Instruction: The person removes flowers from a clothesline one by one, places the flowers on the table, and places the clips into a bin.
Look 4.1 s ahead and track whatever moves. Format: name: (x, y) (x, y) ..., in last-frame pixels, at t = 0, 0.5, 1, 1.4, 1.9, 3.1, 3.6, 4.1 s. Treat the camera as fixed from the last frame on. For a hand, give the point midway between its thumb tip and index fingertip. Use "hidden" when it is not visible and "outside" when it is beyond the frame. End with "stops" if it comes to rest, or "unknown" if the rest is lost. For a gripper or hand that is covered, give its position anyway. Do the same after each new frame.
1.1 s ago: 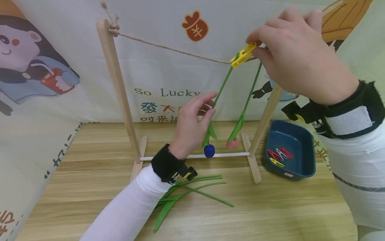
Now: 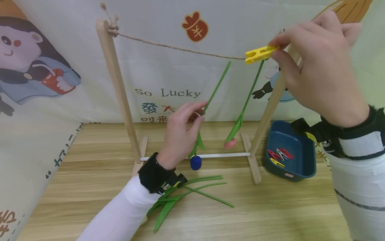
blue tulip: (205, 110) (195, 131) (190, 156) (190, 179) (193, 185) hidden hidden hidden
yellow clothespin: (260, 54) (275, 87) (288, 128) (295, 156) (293, 162) (293, 165) stops
left hand: (200, 111) (192, 129) (187, 154) (189, 173) (188, 179) (194, 165) (209, 130) (227, 109)
right hand: (264, 52) (274, 91) (284, 129) (286, 155) (284, 162) (288, 142) (300, 101) (291, 48)

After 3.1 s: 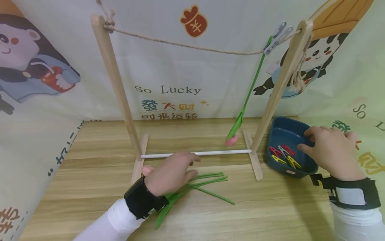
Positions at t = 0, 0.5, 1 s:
left hand: (194, 163) (209, 127) (227, 106)
right hand: (290, 140) (302, 97) (293, 43)

